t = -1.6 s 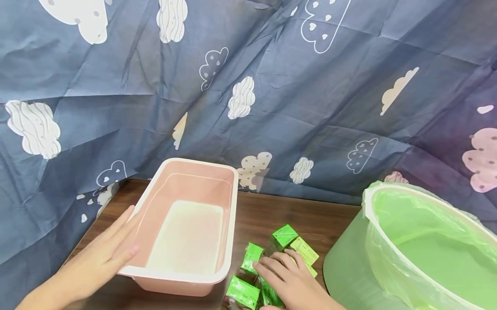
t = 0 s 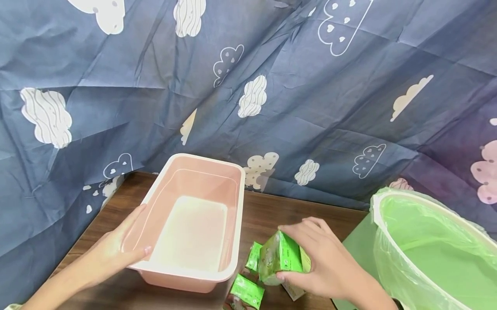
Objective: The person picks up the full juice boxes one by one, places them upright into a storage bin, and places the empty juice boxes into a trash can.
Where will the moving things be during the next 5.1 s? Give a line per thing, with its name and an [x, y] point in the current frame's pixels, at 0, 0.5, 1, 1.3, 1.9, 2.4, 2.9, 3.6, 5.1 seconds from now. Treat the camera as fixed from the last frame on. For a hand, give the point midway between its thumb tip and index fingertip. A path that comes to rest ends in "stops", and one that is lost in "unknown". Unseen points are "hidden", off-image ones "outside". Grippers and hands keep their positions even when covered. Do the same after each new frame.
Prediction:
green-topped juice box: [280, 258] [242, 214] [190, 185] [179, 182] [177, 185] [175, 194] [179, 193] stops
right hand: [284, 251] [247, 208] [194, 178] [183, 174] [183, 179] [181, 188] [187, 189] [183, 185] [217, 195]

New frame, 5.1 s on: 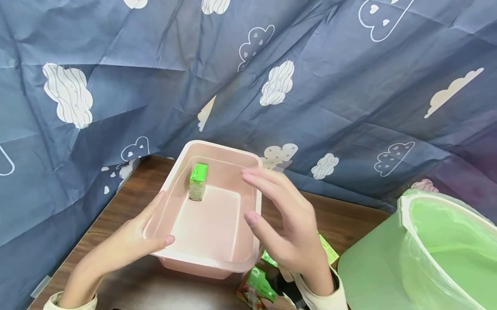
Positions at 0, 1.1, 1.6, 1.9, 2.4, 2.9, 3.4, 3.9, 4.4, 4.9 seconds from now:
green-topped red juice box: [257, 288] [257, 288] [259, 277] [262, 266] [264, 265] [264, 268] [267, 264] [293, 236] [244, 177] [210, 162]
right hand: [253, 194] [269, 283] [270, 271] [272, 262] [271, 260] [273, 262] [276, 256] [308, 233] [259, 168] [222, 153]

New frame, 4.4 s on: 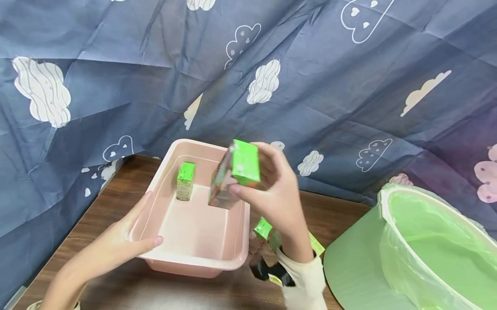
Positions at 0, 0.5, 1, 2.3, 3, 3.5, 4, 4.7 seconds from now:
green-topped red juice box: [235, 174] [198, 161] [201, 165] [200, 181] [200, 184] stops
right hand: [248, 166] [210, 152] [211, 158] [212, 170] [209, 182] [206, 156] [252, 138] [283, 226]

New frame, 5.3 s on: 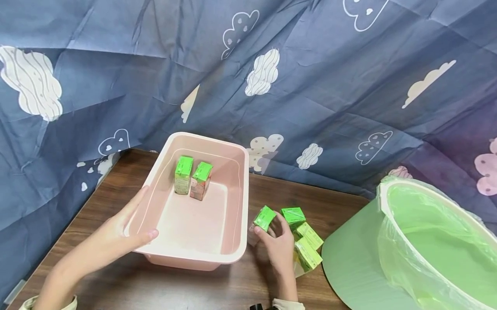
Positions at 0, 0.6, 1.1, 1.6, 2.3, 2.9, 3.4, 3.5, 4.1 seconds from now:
green-topped red juice box: [261, 225] [284, 207] [231, 165] [182, 148] [175, 179] [170, 194] [172, 206] [176, 212] [176, 212]
right hand: [273, 219] [297, 198] [249, 142] [194, 134] [184, 167] [176, 183] [177, 187] [177, 181] [191, 137]

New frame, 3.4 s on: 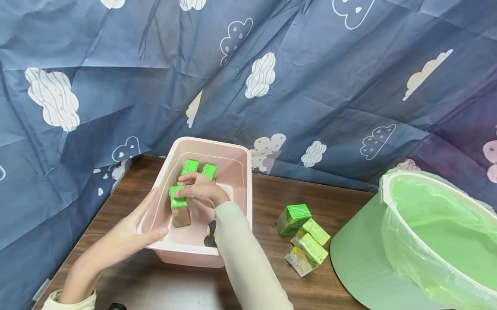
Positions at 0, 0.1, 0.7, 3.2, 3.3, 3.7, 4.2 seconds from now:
green trash can with liner: [417, 245] [417, 245] [417, 245] [393, 233] [388, 231] [383, 231] [383, 229]
right hand: [184, 188] [184, 182] [193, 139] [489, 252] [486, 252] stops

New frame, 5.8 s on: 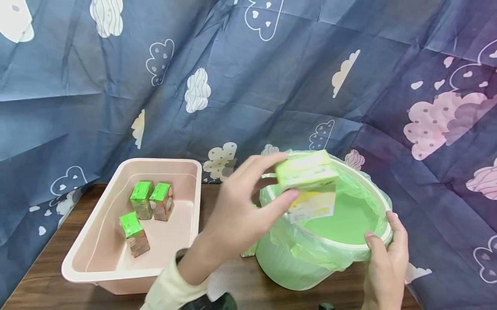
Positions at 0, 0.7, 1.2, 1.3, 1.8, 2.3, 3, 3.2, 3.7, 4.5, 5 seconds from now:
yellow-green juice box: [249, 250] [249, 250] [249, 250] [249, 250] [245, 235] [246, 232] [248, 230] [247, 231] [241, 252] [316, 179] hidden

